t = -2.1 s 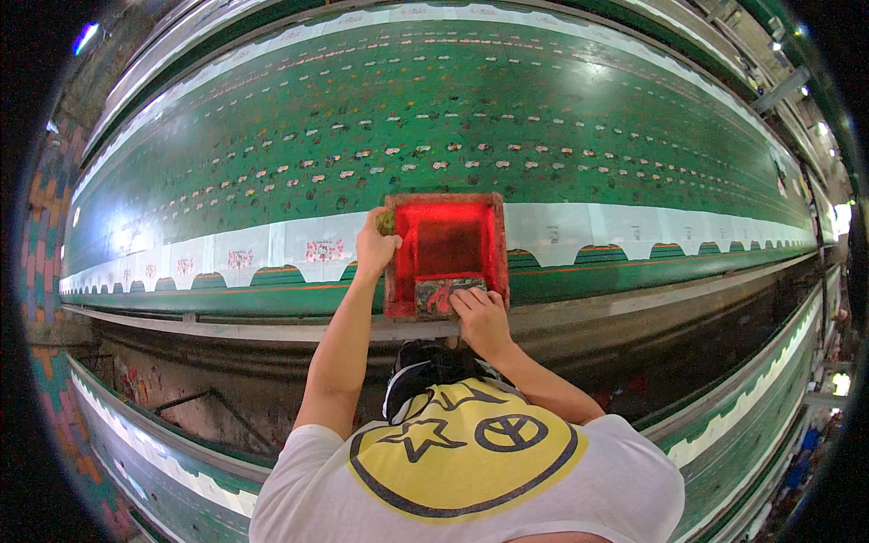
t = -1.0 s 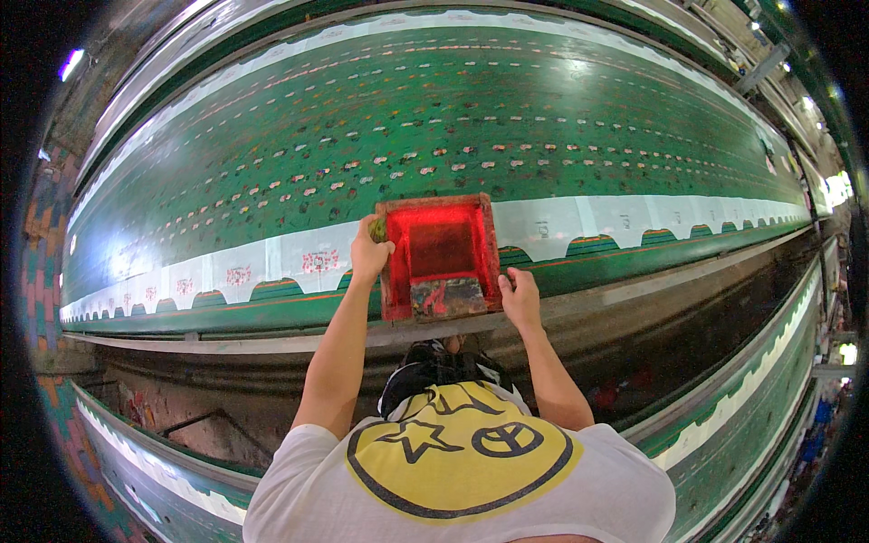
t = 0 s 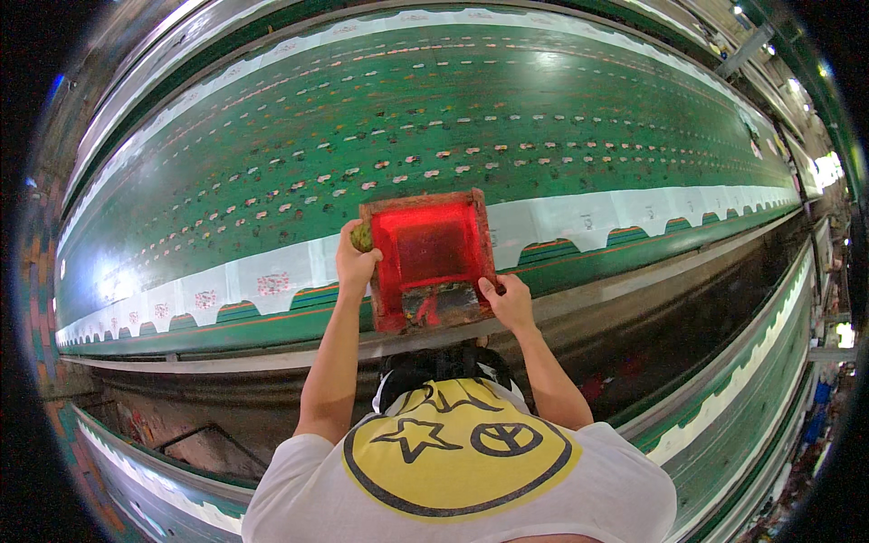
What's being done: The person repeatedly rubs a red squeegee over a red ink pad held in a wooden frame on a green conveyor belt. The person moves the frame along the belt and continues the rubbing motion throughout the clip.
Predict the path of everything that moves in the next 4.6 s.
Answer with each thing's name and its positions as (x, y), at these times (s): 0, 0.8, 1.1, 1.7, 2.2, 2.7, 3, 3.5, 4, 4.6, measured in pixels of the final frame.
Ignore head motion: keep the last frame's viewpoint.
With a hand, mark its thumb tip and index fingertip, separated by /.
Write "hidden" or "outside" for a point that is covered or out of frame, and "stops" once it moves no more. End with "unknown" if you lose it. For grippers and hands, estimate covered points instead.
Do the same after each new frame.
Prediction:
wooden screen-printing frame with red ink: (428, 259) (492, 258) (491, 258) (490, 254) (491, 255) (492, 254) (491, 254) (490, 256) (522, 244) (581, 237)
ink-stained squeegee: (440, 304) (500, 298) (501, 298) (500, 294) (504, 291) (503, 284) (490, 232) (498, 264) (535, 261) (591, 249)
left hand: (380, 253)/(364, 221) (443, 252)/(428, 223) (441, 251)/(424, 221) (442, 247)/(425, 216) (444, 246)/(426, 217) (447, 246)/(428, 217) (447, 245)/(429, 217) (448, 247)/(429, 219) (478, 236)/(460, 206) (547, 227)/(529, 200)
right hand: (480, 280)/(496, 281) (539, 282)/(549, 273) (541, 282)/(546, 276) (539, 278)/(546, 272) (524, 305)/(510, 289) (521, 289)/(512, 280) (506, 237)/(500, 229) (515, 267)/(508, 259) (553, 267)/(545, 256) (606, 255)/(599, 245)

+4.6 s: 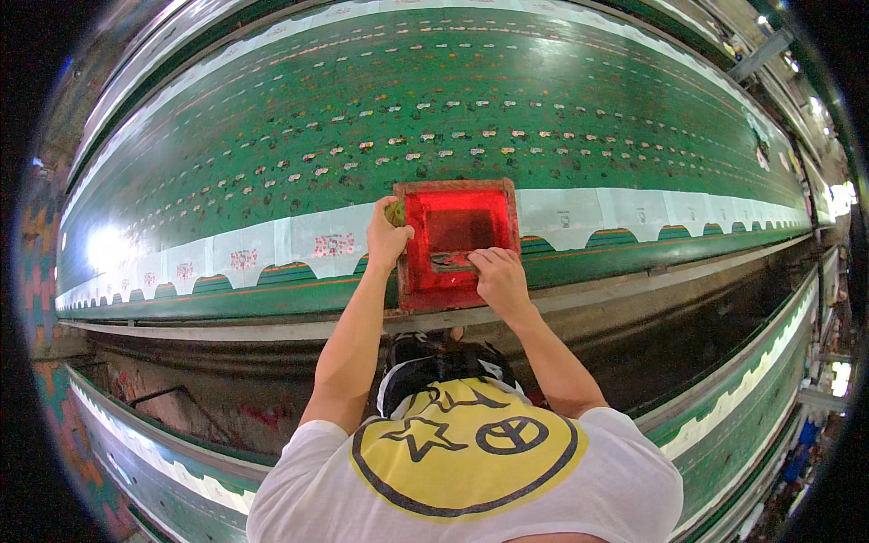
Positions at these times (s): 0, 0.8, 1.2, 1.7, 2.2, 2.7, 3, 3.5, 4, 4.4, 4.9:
wooden screen-printing frame with red ink: (458, 244) (458, 245) (460, 247) (460, 246) (460, 247) (497, 236) (556, 232) stops
ink-stained squeegee: (462, 261) (465, 279) (465, 283) (459, 232) (462, 244) (504, 261) (564, 254) (570, 256) (569, 256) (572, 266) (561, 203)
left hand: (411, 232)/(394, 200) (410, 235)/(395, 204) (411, 237)/(396, 206) (415, 237)/(400, 205) (416, 237)/(399, 207) (447, 225)/(433, 193) (513, 220)/(496, 189) (517, 224)/(500, 195) stops
right hand: (483, 269)/(473, 257) (486, 287)/(477, 273) (483, 296)/(475, 282) (478, 241)/(469, 228) (481, 248)/(471, 237) (523, 273)/(515, 259) (580, 263)/(574, 250) (585, 265)/(579, 253) (584, 264)/(577, 252) (586, 276)/(581, 265) (574, 208)/(569, 200)

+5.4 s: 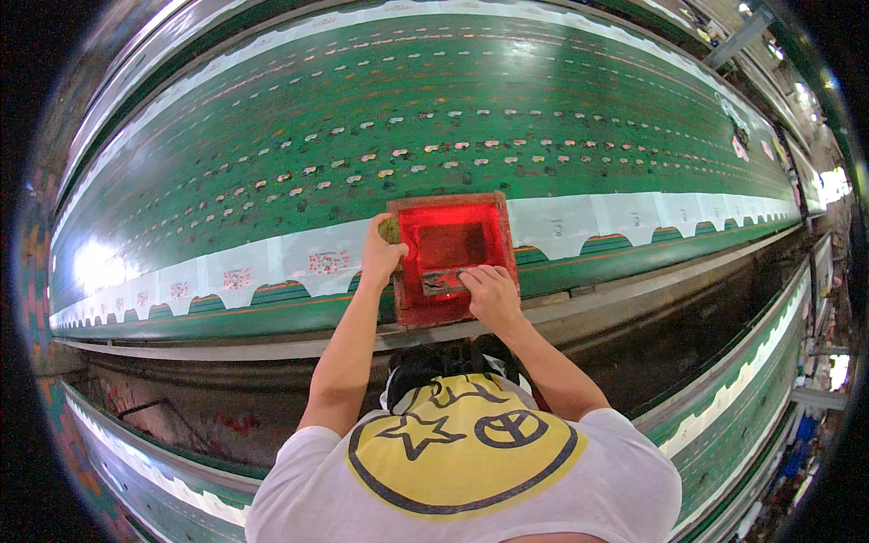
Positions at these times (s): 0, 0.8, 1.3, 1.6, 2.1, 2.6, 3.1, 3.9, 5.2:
wooden screen-printing frame with red ink: (452, 258) (552, 243) (547, 243) (548, 244) (549, 243) (550, 243) (617, 231) (622, 234) (624, 234)
ink-stained squeegee: (454, 281) (560, 259) (561, 262) (564, 270) (551, 205) (563, 262) (626, 245) (638, 247) (633, 239)
left hand: (405, 250)/(390, 218) (512, 232)/(494, 201) (508, 233)/(491, 203) (509, 236)/(492, 205) (510, 234)/(493, 202) (511, 234)/(495, 203) (585, 221)/(570, 192) (597, 223)/(581, 197) (596, 225)/(581, 198)
right hand: (472, 288)/(464, 277) (576, 266)/(569, 255) (576, 268)/(570, 258) (578, 277)/(572, 265) (562, 212)/(559, 205) (579, 270)/(573, 258) (638, 253)/(634, 242) (648, 252)/(643, 243) (645, 244)/(640, 233)

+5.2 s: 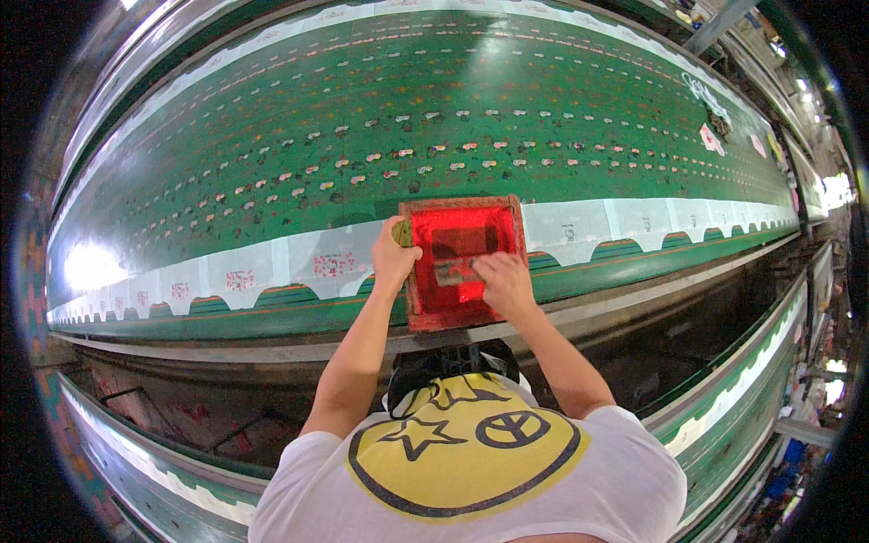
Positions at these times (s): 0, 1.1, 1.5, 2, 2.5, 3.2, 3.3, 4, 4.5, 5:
wooden screen-printing frame with red ink: (464, 262) (565, 247) (561, 249) (558, 249) (564, 248) (596, 238) (612, 237) (633, 238) stops
ink-stained squeegee: (466, 270) (576, 264) (576, 269) (577, 274) (568, 209) (607, 258) (623, 255) (650, 257) (652, 256) (651, 263)
left hand: (417, 252)/(401, 219) (528, 236)/(510, 204) (523, 239)/(507, 207) (518, 240)/(505, 207) (526, 238)/(509, 205) (562, 229)/(547, 196) (583, 228)/(568, 196) (609, 229)/(595, 200) stops
right hand: (488, 277)/(478, 263) (591, 271)/(586, 261) (589, 275)/(585, 265) (590, 281)/(585, 270) (582, 216)/(577, 210) (620, 265)/(617, 255) (635, 262)/(632, 253) (659, 264)/(656, 254) (661, 265)/(659, 254) (661, 274)/(658, 261)

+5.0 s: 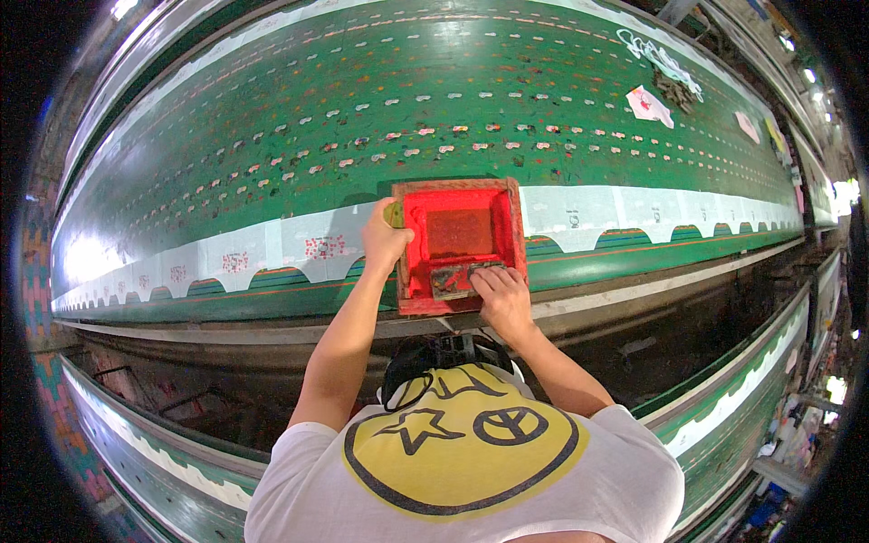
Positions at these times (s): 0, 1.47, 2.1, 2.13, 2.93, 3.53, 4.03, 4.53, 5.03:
wooden screen-printing frame with red ink: (459, 246) (499, 234) (564, 239) (565, 239) (562, 235) (567, 233) (568, 232) (638, 224) (642, 228)
ink-stained squeegee: (464, 280) (502, 259) (577, 261) (578, 260) (581, 267) (572, 200) (578, 256) (649, 245) (659, 248)
left hand: (407, 235)/(393, 201) (448, 226)/(433, 188) (524, 227)/(509, 192) (524, 227)/(509, 192) (523, 225)/(508, 190) (531, 223)/(514, 188) (530, 222)/(516, 186) (610, 214)/(597, 181) (618, 217)/(606, 186)
right hand: (487, 295)/(476, 277) (521, 272)/(515, 258) (593, 272)/(587, 257) (593, 272)/(587, 257) (595, 280)/(591, 264) (585, 209)/(581, 202) (594, 269)/(589, 253) (660, 256)/(657, 243) (668, 255)/(665, 245)

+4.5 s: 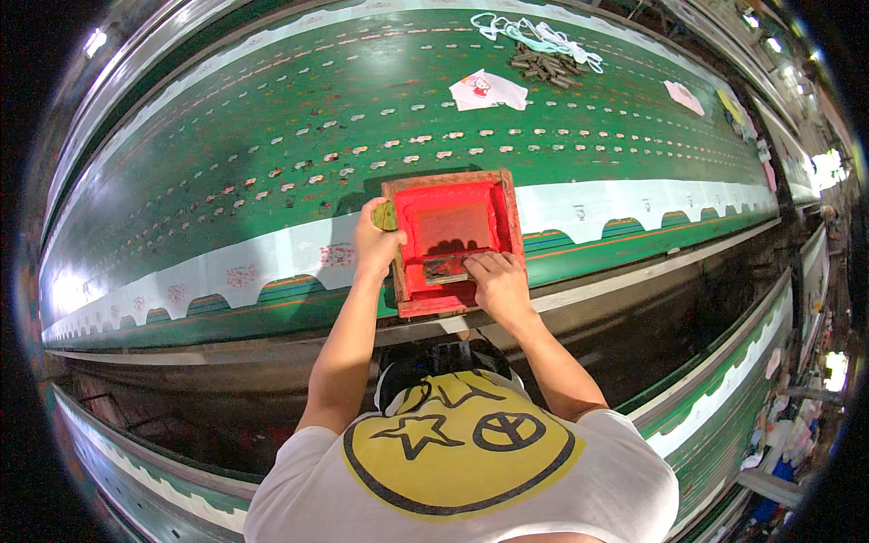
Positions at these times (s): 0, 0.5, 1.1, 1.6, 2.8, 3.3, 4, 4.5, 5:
wooden screen-printing frame with red ink: (454, 242) (476, 244) (472, 243) (476, 243) (476, 245) (516, 231) (567, 230) stops
ink-stained squeegee: (456, 267) (484, 268) (481, 269) (484, 265) (482, 268) (525, 250) (585, 248) stops
left hand: (404, 237)/(386, 201) (428, 237)/(413, 202) (425, 237)/(410, 202) (428, 236)/(413, 201) (430, 235)/(411, 203) (468, 220)/(453, 186) (528, 218)/(512, 189) stops
right hand: (480, 279)/(469, 263) (505, 276)/(495, 263) (502, 280)/(492, 264) (504, 276)/(494, 261) (502, 274)/(493, 259) (548, 261)/(538, 246) (601, 257)/(595, 244) stops

